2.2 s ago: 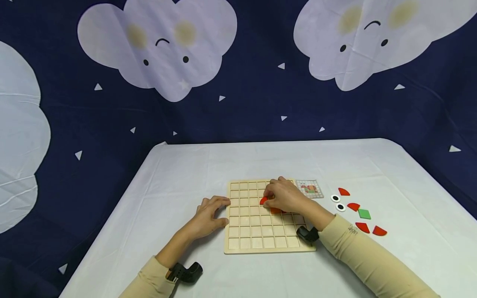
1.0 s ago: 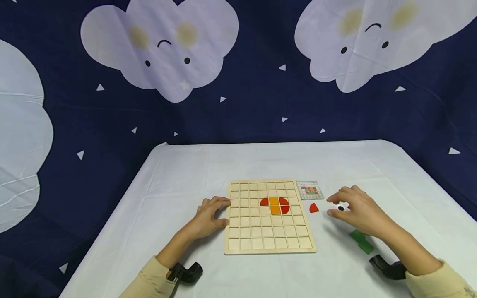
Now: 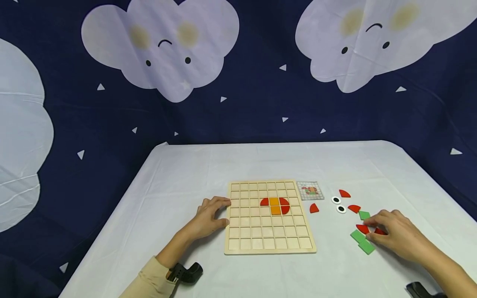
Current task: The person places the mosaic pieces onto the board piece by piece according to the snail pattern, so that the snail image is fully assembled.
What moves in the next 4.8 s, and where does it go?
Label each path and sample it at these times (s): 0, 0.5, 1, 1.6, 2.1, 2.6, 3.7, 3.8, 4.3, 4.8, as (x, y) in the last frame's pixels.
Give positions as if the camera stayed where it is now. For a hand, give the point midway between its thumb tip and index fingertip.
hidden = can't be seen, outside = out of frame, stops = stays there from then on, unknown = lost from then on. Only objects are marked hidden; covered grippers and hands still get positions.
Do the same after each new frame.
red quarter-circle mosaic piece: (363, 228) (363, 228) (345, 220) (286, 208) (267, 210) stops
right hand: (366, 232) (366, 232) (348, 222) (290, 212) (269, 213) (268, 212) (286, 201) (294, 199) (338, 203) (363, 214)

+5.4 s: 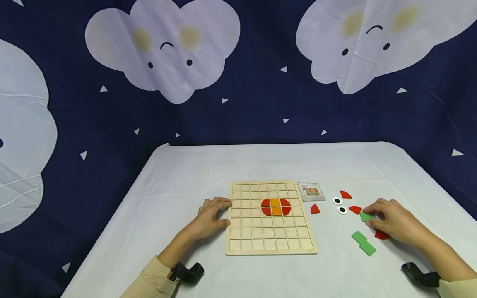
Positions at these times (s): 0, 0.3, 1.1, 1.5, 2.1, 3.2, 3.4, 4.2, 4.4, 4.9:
green square mosaic piece: (367, 217) (367, 217) (324, 212) (289, 216) (279, 219) stops
right hand: (365, 220) (365, 220) (325, 215) (290, 219) (278, 222) (282, 219) (291, 212) (351, 204) (354, 201) (346, 196)

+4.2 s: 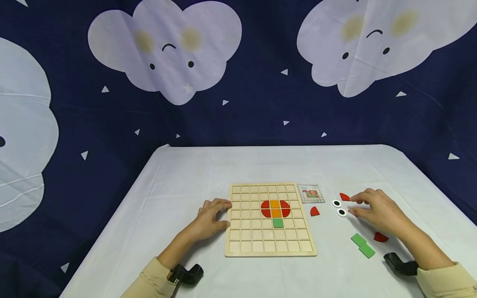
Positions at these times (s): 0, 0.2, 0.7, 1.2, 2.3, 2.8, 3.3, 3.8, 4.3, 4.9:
red quarter-circle mosaic piece: (344, 197) (344, 197) (345, 196) (346, 197) (309, 207) (291, 219) (288, 222) stops
right hand: (351, 206) (353, 203) (346, 198) (346, 198) (309, 209) (292, 221) (289, 224) (288, 225) (289, 225) (327, 221)

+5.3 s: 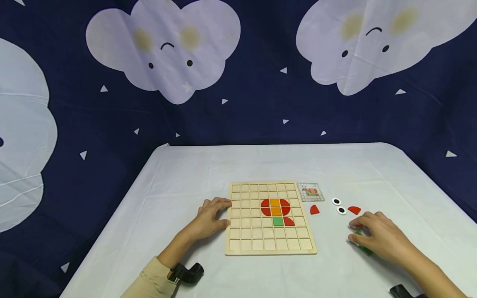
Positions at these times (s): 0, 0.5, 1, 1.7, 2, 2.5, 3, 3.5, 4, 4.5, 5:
green square mosaic piece: (359, 235) (358, 237) (352, 235) (284, 212) (270, 218) stops
right hand: (350, 234) (355, 240) (349, 237) (285, 215) (269, 220) (266, 224) (265, 224) (275, 217) (305, 207) (319, 213) (313, 212)

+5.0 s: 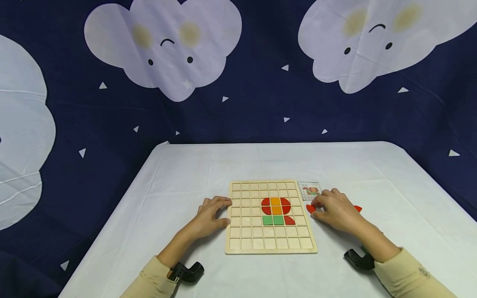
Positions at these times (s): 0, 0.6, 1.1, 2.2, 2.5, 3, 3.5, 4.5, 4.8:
red quarter-circle mosaic piece: (311, 209) (306, 205) (273, 211) (256, 220) stops
right hand: (314, 211) (310, 208) (277, 213) (260, 223) (260, 224) (260, 224) (265, 221) (360, 245) (369, 251)

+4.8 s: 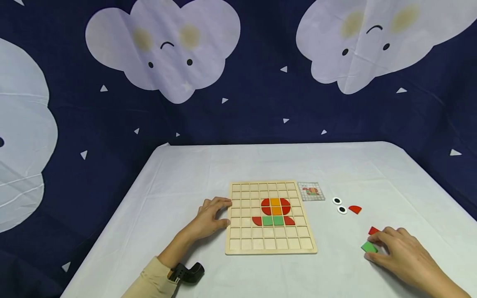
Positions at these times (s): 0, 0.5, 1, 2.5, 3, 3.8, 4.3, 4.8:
green square mosaic piece: (369, 248) (366, 246) (314, 222) (255, 210) stops
right hand: (368, 251) (363, 248) (315, 226) (255, 212) (255, 213) (280, 205) (337, 202) (360, 209)

